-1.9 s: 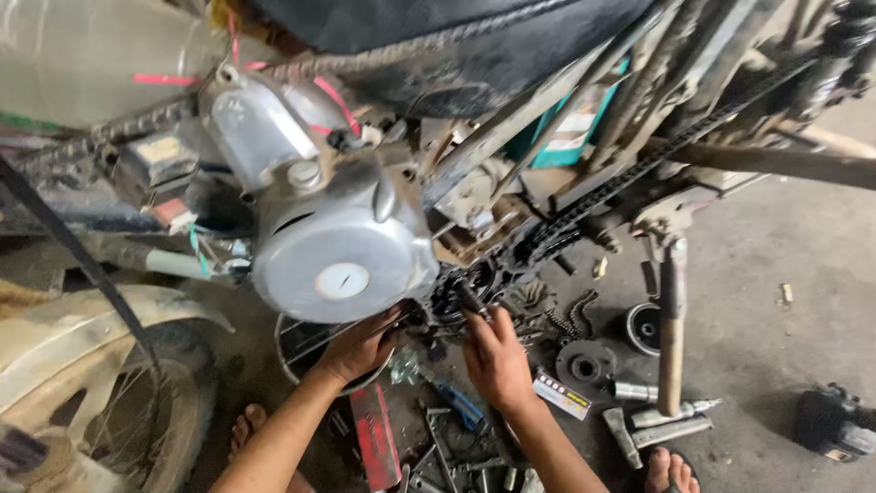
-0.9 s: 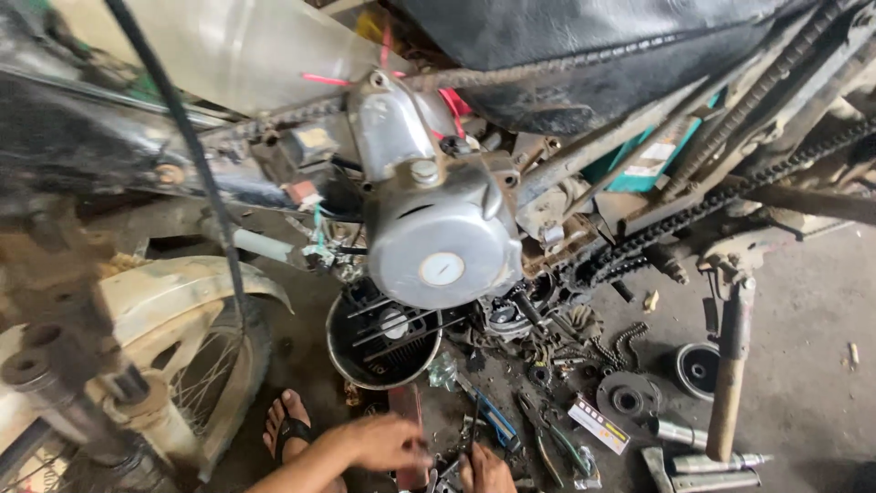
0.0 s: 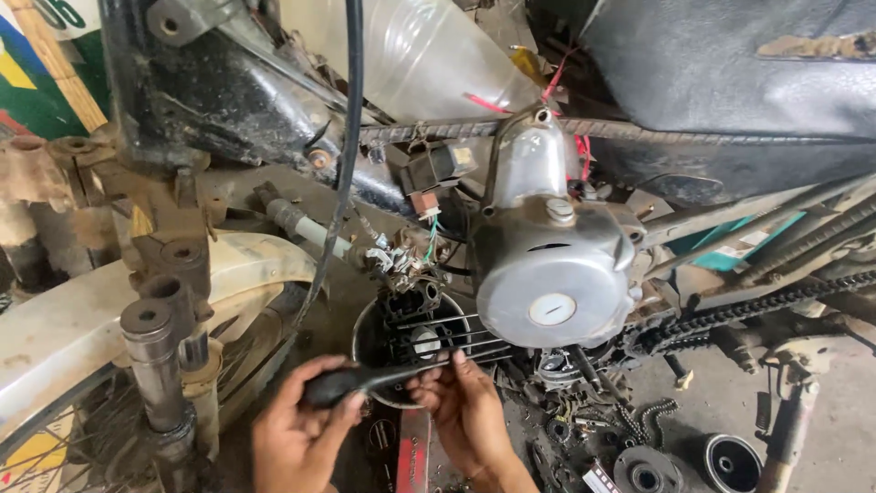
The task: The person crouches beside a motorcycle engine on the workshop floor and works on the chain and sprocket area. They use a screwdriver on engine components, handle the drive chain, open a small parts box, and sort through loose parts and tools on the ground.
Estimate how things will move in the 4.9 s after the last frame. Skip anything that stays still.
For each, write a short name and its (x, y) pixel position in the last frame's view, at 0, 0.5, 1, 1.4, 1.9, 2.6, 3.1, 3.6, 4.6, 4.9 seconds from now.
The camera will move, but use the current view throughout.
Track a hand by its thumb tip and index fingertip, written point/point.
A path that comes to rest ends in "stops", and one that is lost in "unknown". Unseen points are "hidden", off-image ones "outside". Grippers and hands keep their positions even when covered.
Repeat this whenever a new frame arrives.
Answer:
black-handled screwdriver: (381, 377) (437, 337) (423, 343) (433, 348) stops
left hand: (355, 399)/(338, 362) (417, 350)/(396, 298) (402, 356)/(389, 328) (409, 355)/(394, 333) (406, 351)/(393, 332) (405, 352)/(390, 335) (402, 359)/(393, 330) (404, 362)/(398, 333) (403, 368)/(401, 341) (406, 364)/(407, 331)
right hand: (461, 352)/(437, 367) (493, 343)/(470, 351) (487, 404)/(472, 416) (551, 424)/(570, 404) (539, 390)/(564, 357) (538, 385)/(573, 360) (538, 386)/(568, 358) stops

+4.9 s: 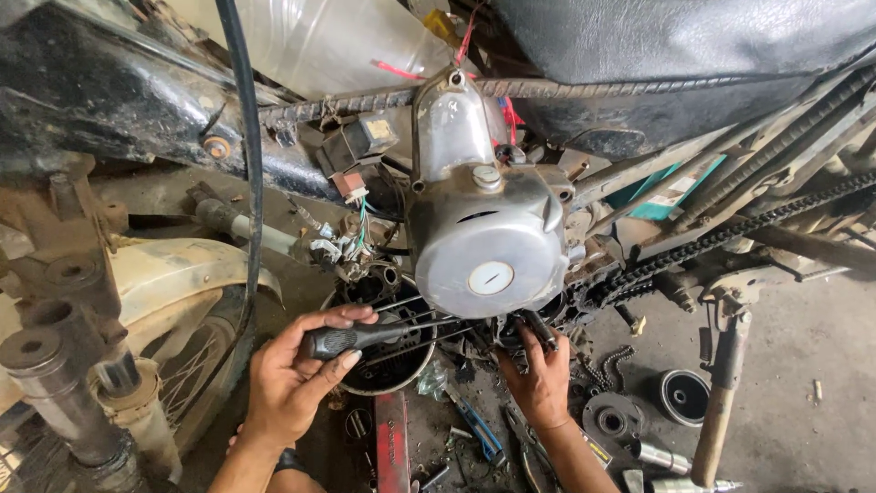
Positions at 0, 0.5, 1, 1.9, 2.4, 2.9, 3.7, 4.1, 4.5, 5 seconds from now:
black-handled screwdriver: (385, 333) (385, 335) (381, 335) (380, 335) (380, 335) (379, 336) (289, 415) (350, 443) (371, 445) (366, 446)
left hand: (352, 356)/(350, 321) (352, 358)/(347, 335) (347, 357)/(340, 331) (349, 359)/(343, 336) (347, 361)/(341, 335) (347, 359)/(340, 335) (202, 404)/(267, 386) (268, 410)/(323, 405) (254, 437)/(303, 404) (352, 458)/(374, 415)
right hand: (502, 354)/(524, 318) (501, 352)/(527, 321) (500, 352)/(528, 321) (502, 354)/(526, 321) (503, 353)/(528, 321) (502, 354)/(526, 321) (519, 356)/(528, 331) (526, 357)/(523, 326) stops

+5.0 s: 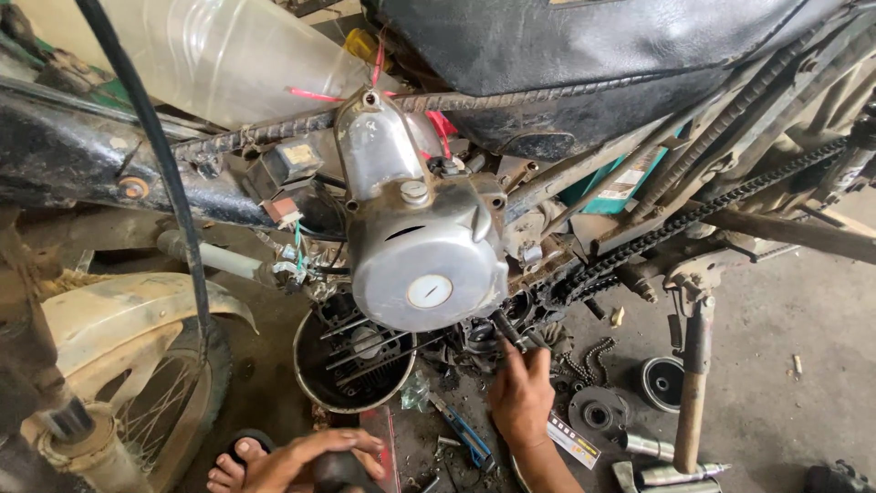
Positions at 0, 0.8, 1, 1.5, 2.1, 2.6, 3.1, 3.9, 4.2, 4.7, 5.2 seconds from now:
black-handled screwdriver: (342, 472) (404, 475) (405, 474) (408, 477) (407, 483) (406, 484) (407, 484) (410, 482) (422, 483) (428, 488) hidden
left hand: (329, 486)/(349, 439) (404, 478)/(416, 460) (405, 479)/(418, 461) (410, 483)/(421, 463) outside/(422, 467) outside/(421, 469) outside/(421, 469) outside/(426, 471) outside/(438, 474) outside/(445, 480) outside/(438, 479)
right hand: (500, 367)/(494, 340) (504, 360)/(505, 334) (505, 364)/(519, 336) (493, 364)/(502, 340) (486, 376)/(481, 337) (485, 370)/(481, 334) (490, 368)/(487, 337) (494, 370)/(496, 334) (492, 370)/(496, 329) (483, 371)/(481, 334) (485, 372)/(484, 334)

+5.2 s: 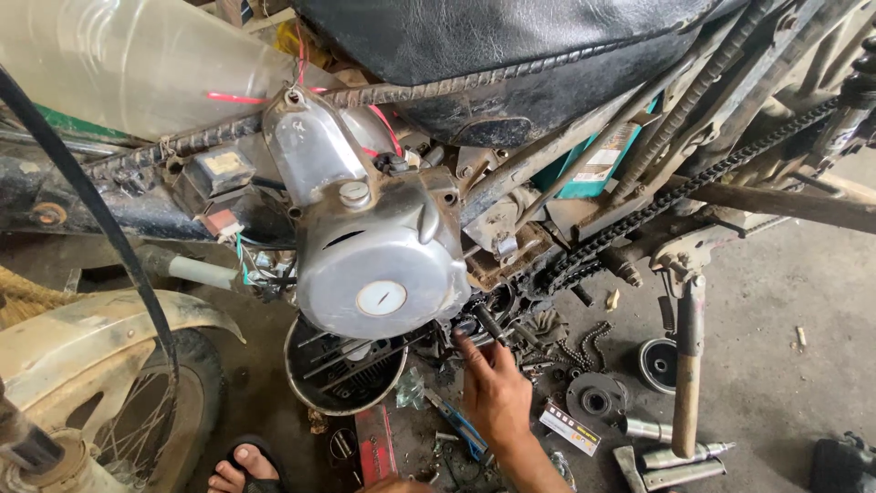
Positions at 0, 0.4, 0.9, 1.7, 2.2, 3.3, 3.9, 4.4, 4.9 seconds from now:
left hand: (432, 492)/(438, 475) (424, 393)/(410, 352) (432, 354)/(429, 329) (432, 345)/(437, 319) (431, 341)/(433, 315) (395, 359)/(387, 322) (395, 365)/(386, 314) stops

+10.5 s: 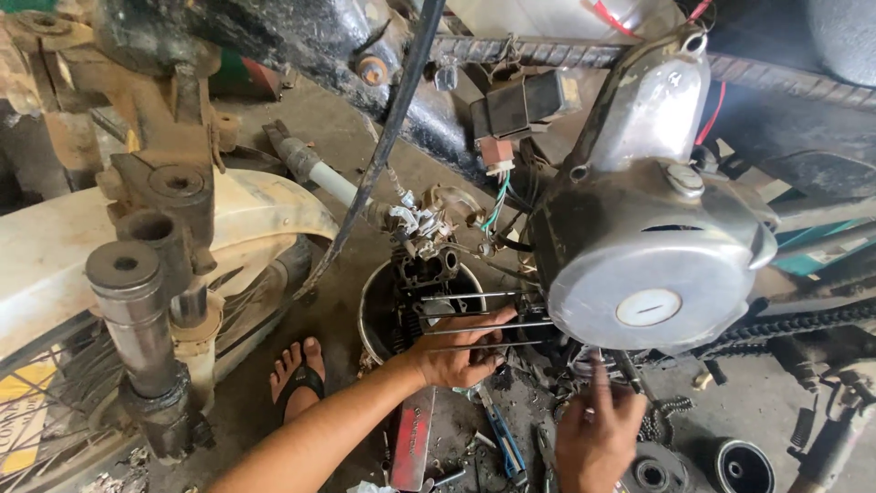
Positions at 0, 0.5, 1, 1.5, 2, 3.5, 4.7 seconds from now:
right hand: (578, 395)/(595, 354) (580, 398)/(594, 358) (575, 395)/(597, 357) (573, 394)/(597, 357) (584, 396)/(603, 359) (571, 399)/(589, 359) (560, 408)/(579, 364)

